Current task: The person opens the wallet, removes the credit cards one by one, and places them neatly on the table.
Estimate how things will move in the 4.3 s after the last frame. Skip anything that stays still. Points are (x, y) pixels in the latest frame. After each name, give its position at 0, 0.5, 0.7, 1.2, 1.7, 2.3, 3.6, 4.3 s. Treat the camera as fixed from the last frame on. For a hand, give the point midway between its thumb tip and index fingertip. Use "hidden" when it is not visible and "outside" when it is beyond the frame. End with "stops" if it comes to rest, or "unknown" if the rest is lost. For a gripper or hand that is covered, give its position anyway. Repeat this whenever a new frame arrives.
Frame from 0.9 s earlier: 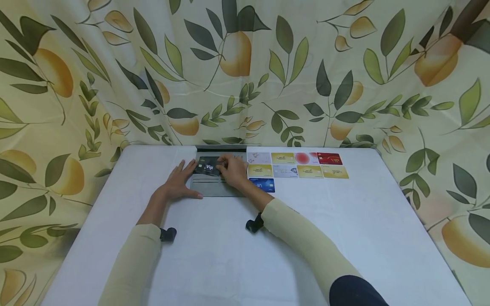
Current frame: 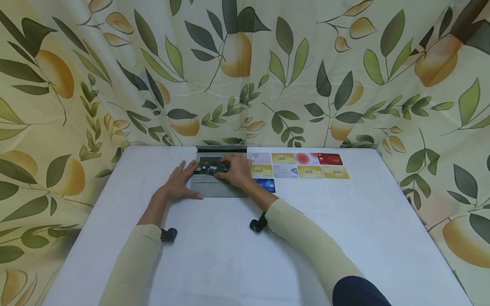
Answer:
black VIP card: (212, 167) (218, 169) (220, 171) (230, 172) (241, 177) (254, 179) (284, 185) (288, 187)
right hand: (226, 167) (231, 168) (234, 169) (244, 172) (256, 176) (268, 178) (299, 185) (303, 186)

